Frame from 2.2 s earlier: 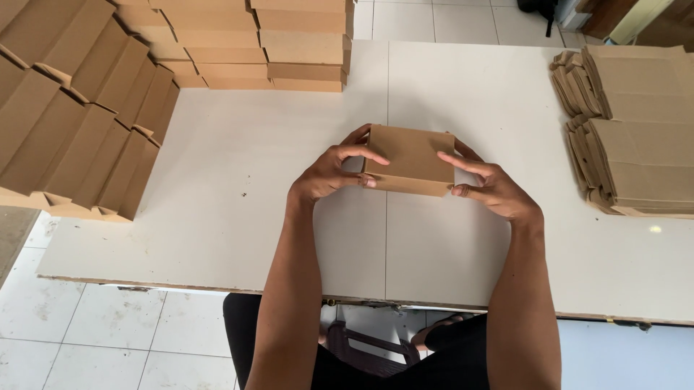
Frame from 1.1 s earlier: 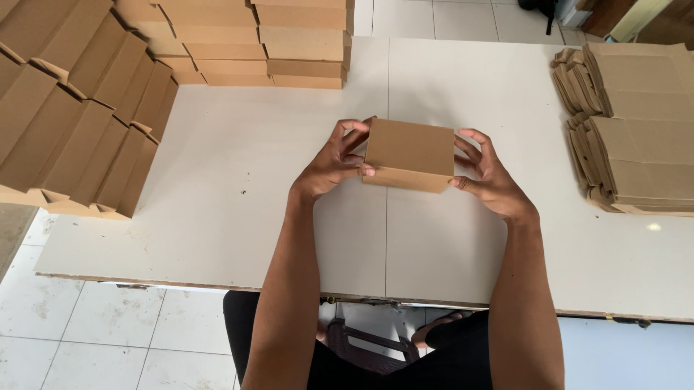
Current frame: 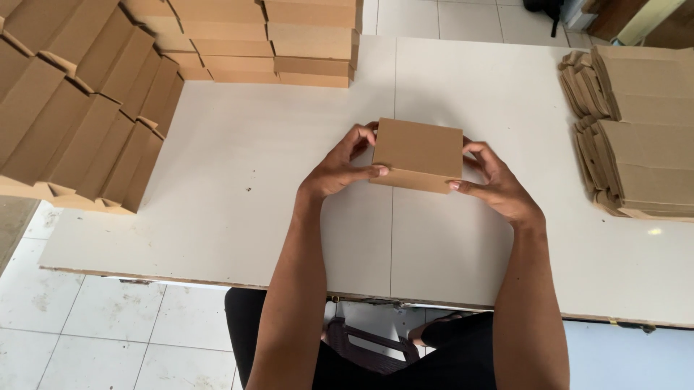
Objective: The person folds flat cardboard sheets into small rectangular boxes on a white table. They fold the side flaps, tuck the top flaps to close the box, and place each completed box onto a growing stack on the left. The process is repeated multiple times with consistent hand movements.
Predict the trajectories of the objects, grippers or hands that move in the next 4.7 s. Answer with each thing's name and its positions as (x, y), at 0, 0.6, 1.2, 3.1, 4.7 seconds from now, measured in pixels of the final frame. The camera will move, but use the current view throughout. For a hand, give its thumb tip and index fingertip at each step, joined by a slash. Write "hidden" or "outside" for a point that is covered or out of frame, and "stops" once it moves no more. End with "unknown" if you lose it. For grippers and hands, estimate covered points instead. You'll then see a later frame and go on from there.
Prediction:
small folded brown cardboard box: (418, 155) (416, 155) (415, 153) outside outside
flat die-cut brown cardboard sheet: (655, 163) (655, 163) (655, 163) hidden (646, 142)
left hand: (394, 178)/(382, 148) (389, 171)/(398, 142) (346, 118)/(360, 110) (362, 138)/(369, 136) (364, 137)/(372, 135)
right hand: (447, 187)/(452, 151) (441, 191)/(441, 145) (436, 192)/(441, 146) (343, 8)/outside (612, 155)/(630, 147)

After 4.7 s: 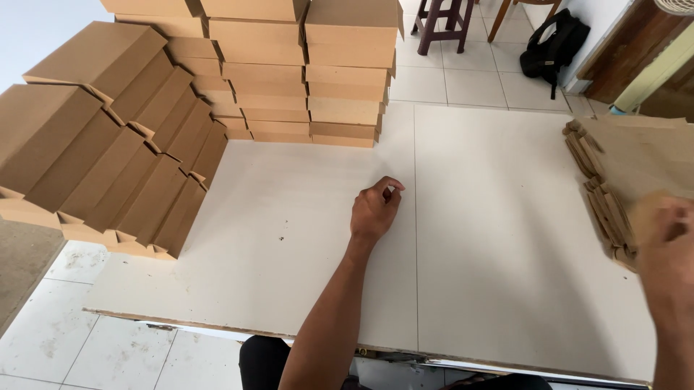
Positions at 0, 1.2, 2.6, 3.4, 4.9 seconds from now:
flat die-cut brown cardboard sheet: (657, 206) (441, 215) (443, 219) (443, 244) (451, 262)
left hand: (391, 195)/(399, 194) (395, 195)/(404, 185) (436, 224)/(434, 212) (416, 206)/(417, 193) (449, 211)/(438, 183)
right hand: (628, 218)/(643, 211) (475, 205)/(491, 194) (451, 213)/(455, 203) stops

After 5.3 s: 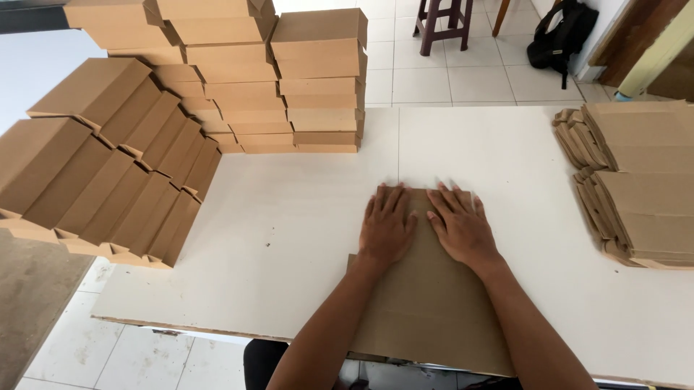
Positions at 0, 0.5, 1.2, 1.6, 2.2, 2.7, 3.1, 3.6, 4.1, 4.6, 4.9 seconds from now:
left hand: (415, 215)/(408, 191) (386, 209)/(376, 194) (410, 224)/(404, 198) (419, 241)/(416, 236) (383, 240)/(374, 220) (403, 282)/(400, 259) (417, 297)/(420, 274) (405, 295)/(401, 268) (367, 337)/(360, 306) (419, 346)/(419, 306) (422, 343)/(422, 308)
right hand: (427, 212)/(429, 191) (466, 203)/(471, 206) (434, 210)/(431, 203) (425, 223)/(435, 241) (471, 230)/(480, 228) (429, 281)/(439, 254) (429, 285)/(432, 276) (431, 283)/(435, 265) (469, 343)/(501, 303) (469, 328)/(528, 296) (474, 316)/(514, 298)

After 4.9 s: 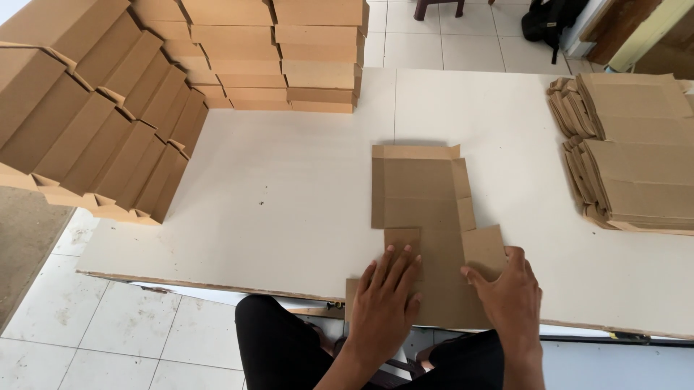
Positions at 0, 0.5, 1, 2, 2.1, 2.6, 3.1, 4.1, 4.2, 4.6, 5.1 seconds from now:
flat die-cut brown cardboard sheet: (429, 230) (414, 200) (409, 203) (412, 192) (413, 188) (410, 183) (406, 185) stops
left hand: (417, 292)/(419, 260) (404, 251)/(409, 223) (412, 263)/(419, 253) (391, 224)/(407, 208) (389, 214)/(404, 197) (386, 212)/(394, 191) (395, 214)/(391, 191) (387, 215)/(393, 191) (386, 214)/(393, 191) (403, 221)/(395, 191) (369, 255)/(378, 256)
right hand: (465, 270)/(503, 254) (410, 244)/(420, 212) (410, 257)/(417, 258) (436, 222)/(439, 203) (434, 211)/(439, 189) (391, 250)/(389, 219) (426, 241)/(445, 213) (390, 245)/(391, 215) (410, 252)/(407, 220) (425, 230)/(439, 186) (439, 264)/(432, 249)

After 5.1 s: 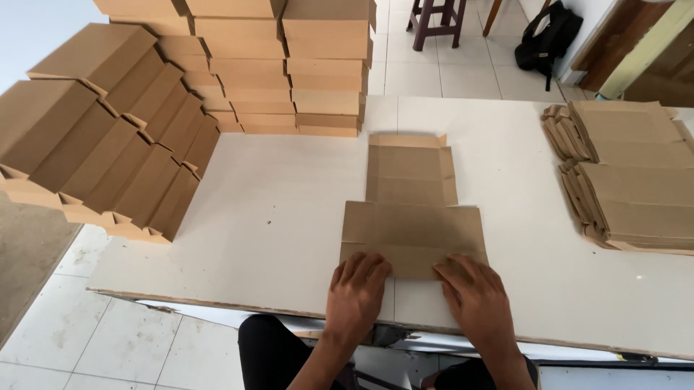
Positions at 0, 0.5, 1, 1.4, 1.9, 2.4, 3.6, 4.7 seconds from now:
left hand: (377, 271)/(386, 271) (371, 278)/(357, 249) (409, 277)/(411, 251) (411, 280)/(413, 261) (411, 279)/(408, 253) (415, 279)/(413, 259) (392, 231)/(396, 208) (371, 236)/(357, 220)
right hand: (446, 280)/(438, 265) (444, 293)/(471, 259) (453, 272)/(495, 258) (452, 269)/(499, 259) (416, 291)/(422, 256) (418, 326)/(413, 303) (430, 231)/(421, 210) (476, 236)/(488, 238)

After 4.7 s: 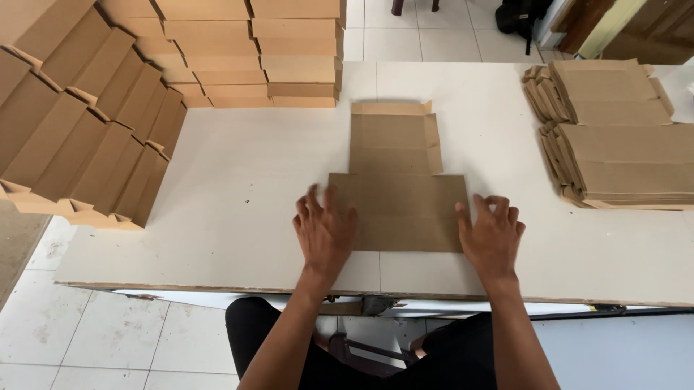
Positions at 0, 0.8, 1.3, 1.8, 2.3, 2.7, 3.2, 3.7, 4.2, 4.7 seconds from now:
flat die-cut brown cardboard sheet: (397, 179) (392, 175) (391, 175) (390, 192) (394, 191) (392, 194) (388, 197) (389, 199) stops
left hand: (353, 211)/(338, 196) (388, 214)/(388, 205) (385, 208)/(384, 187) (365, 188)/(352, 163) (395, 196)/(393, 179) (394, 199)/(394, 180) (366, 166)/(370, 142) (386, 176)/(388, 169) (373, 151)/(365, 138) (389, 149)/(391, 134)
right hand: (457, 205)/(470, 206) (399, 215)/(399, 211) (411, 203)/(412, 188) (426, 183)/(454, 163) (395, 193)/(402, 189) (418, 184)/(422, 173) (410, 162)/(415, 146) (399, 175)/(398, 170) (407, 162)/(413, 143) (411, 164)/(415, 148)

